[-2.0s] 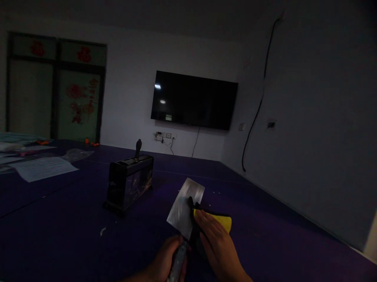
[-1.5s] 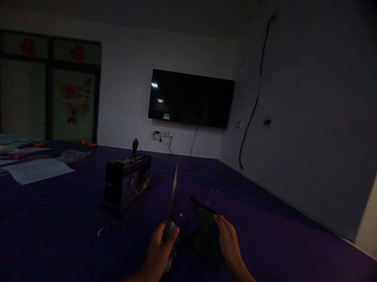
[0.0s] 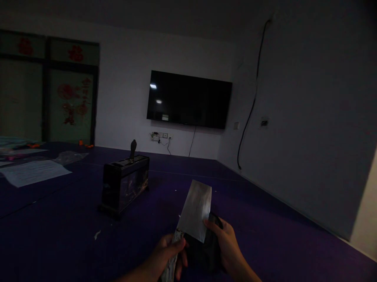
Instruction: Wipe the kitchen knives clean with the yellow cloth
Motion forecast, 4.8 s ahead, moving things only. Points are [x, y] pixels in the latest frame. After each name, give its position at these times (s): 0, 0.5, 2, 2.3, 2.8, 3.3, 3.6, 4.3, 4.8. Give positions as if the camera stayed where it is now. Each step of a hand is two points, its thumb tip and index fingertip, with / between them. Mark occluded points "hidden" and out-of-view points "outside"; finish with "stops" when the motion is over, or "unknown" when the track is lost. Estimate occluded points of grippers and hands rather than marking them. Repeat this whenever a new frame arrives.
steel cleaver: [193, 218] [192, 218] [185, 215] [186, 214] [183, 212] [188, 216] [188, 216] [185, 213] [186, 216]
yellow and dark gray cloth: [207, 246] [208, 246] [200, 232] [200, 232] [198, 233] [201, 233] [200, 233] [196, 235] [201, 234]
left hand: [183, 237]/[186, 244] [188, 239]/[189, 256] [186, 239]/[176, 260] [185, 238]/[174, 262] [183, 236]/[176, 256] [187, 241]/[179, 257] [187, 242]/[183, 250] [186, 238]/[177, 256] [185, 238]/[178, 253]
right hand: [205, 221]/[204, 221] [205, 221]/[204, 222] [208, 230]/[192, 214] [209, 231]/[193, 214] [200, 241]/[185, 231] [207, 229]/[194, 216] [207, 229]/[195, 214] [203, 236]/[189, 222] [204, 231]/[192, 224]

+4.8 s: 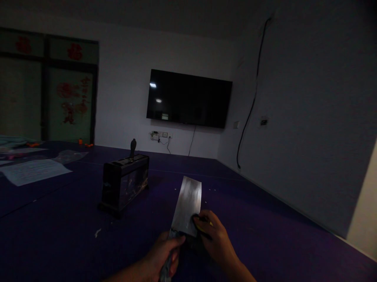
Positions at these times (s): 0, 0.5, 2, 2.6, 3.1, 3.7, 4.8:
steel cleaver: [186, 214] [188, 216] [191, 220] [191, 221] [190, 220] [197, 227] [193, 220]
yellow and dark gray cloth: [200, 232] [204, 233] [208, 233] [208, 232] [206, 233] [217, 233] [207, 231]
left hand: [184, 236]/[178, 250] [185, 238]/[180, 246] [187, 242]/[178, 254] [187, 245]/[180, 254] [187, 242]/[181, 250] [191, 251]/[182, 257] [187, 243]/[177, 254]
right hand: [203, 229]/[191, 222] [209, 224]/[197, 215] [215, 224]/[203, 213] [216, 221]/[205, 210] [214, 225]/[201, 215] [224, 217]/[216, 203] [215, 230]/[197, 215]

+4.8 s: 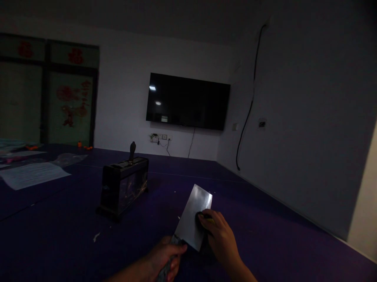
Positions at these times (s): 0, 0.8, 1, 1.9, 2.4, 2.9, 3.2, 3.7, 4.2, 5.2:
steel cleaver: [191, 223] [195, 231] [193, 226] [197, 233] [186, 220] [183, 215] [186, 219] [188, 221] [185, 217] [197, 236]
yellow and dark gray cloth: [206, 234] [215, 233] [210, 233] [217, 236] [203, 235] [208, 231] [204, 237] [202, 234] [210, 232] [219, 238]
left hand: [186, 246]/[176, 257] [188, 255]/[181, 260] [186, 250]/[181, 257] [189, 258]/[183, 259] [182, 241]/[177, 252] [180, 234]/[170, 255] [182, 240]/[173, 258] [184, 241]/[174, 258] [183, 238]/[173, 256] [188, 263]/[183, 264]
right hand: [214, 232]/[196, 218] [224, 222]/[210, 205] [219, 226]/[204, 209] [225, 223]/[214, 204] [207, 234]/[188, 220] [200, 244]/[180, 234] [204, 236]/[186, 226] [207, 235]/[188, 222] [201, 241]/[183, 231] [225, 220]/[215, 205]

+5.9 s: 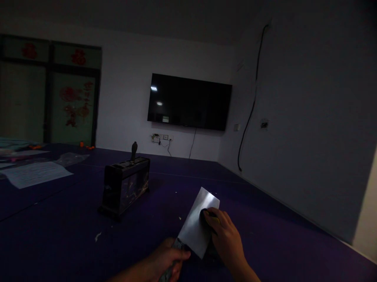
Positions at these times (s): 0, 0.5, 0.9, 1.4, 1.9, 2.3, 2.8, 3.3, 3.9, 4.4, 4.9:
steel cleaver: [196, 230] [189, 220] [191, 221] [196, 231] [192, 224] [191, 221] [196, 230] [200, 237] [200, 234] [201, 240] [194, 229]
yellow and dark gray cloth: [211, 230] [216, 234] [216, 236] [212, 231] [215, 235] [216, 236] [210, 231] [220, 236] [214, 229] [221, 232] [221, 235]
left hand: [190, 254]/[186, 259] [187, 241]/[181, 255] [188, 246]/[185, 255] [191, 255]/[188, 260] [190, 248]/[186, 257] [187, 246]/[183, 256] [190, 256]/[187, 261] [190, 263]/[185, 262] [192, 260]/[188, 260] [190, 267]/[185, 260] [191, 253]/[186, 259]
right hand: [219, 231]/[201, 214] [204, 246]/[183, 235] [205, 240]/[187, 231] [219, 231]/[201, 216] [207, 239]/[189, 229] [201, 247]/[182, 239] [214, 234]/[197, 218] [225, 224]/[211, 207] [222, 229]/[205, 213] [227, 222]/[216, 206] [212, 237]/[192, 221]

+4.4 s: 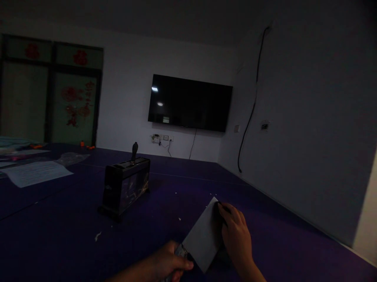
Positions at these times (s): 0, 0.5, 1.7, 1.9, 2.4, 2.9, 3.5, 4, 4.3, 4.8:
steel cleaver: [202, 240] [195, 229] [198, 234] [197, 231] [197, 230] [199, 234] [198, 230] [200, 235] [203, 240] [204, 242]
yellow and dark gray cloth: [222, 233] [222, 236] [208, 232] [219, 238] [218, 241] [209, 233] [218, 244] [219, 241] [211, 228] [217, 224]
left hand: [191, 267]/[186, 261] [192, 254]/[187, 260] [192, 259]/[189, 265] [191, 257]/[187, 264] [191, 257]/[185, 267] [191, 262]/[189, 266] [194, 256]/[186, 264] [194, 262]/[189, 268] [192, 268]/[189, 263] [196, 271]/[188, 266]
right hand: [228, 223]/[217, 207] [212, 238]/[193, 221] [212, 238]/[194, 220] [208, 242]/[189, 225] [201, 246]/[182, 233] [211, 238]/[192, 219] [196, 248]/[180, 237] [206, 241]/[188, 226] [216, 232]/[202, 213] [222, 225]/[210, 206]

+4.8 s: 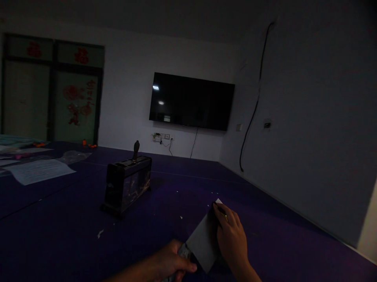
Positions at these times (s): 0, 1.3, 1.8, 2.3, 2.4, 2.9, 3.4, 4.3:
steel cleaver: [205, 241] [205, 242] [200, 234] [202, 236] [204, 239] stops
yellow and dark gray cloth: [219, 223] [223, 223] [212, 227] [213, 225] [219, 224] stops
left hand: [197, 270]/[189, 265] [192, 271]/[189, 258] [191, 260]/[188, 262] [194, 264]/[189, 260] [193, 268]/[188, 259] [192, 267]/[188, 256] [195, 268]/[188, 260] [194, 266]/[188, 257]
right hand: [224, 224]/[212, 205] [226, 222]/[218, 205] [219, 228]/[205, 214] [220, 228]/[206, 211] [224, 225]/[212, 208] stops

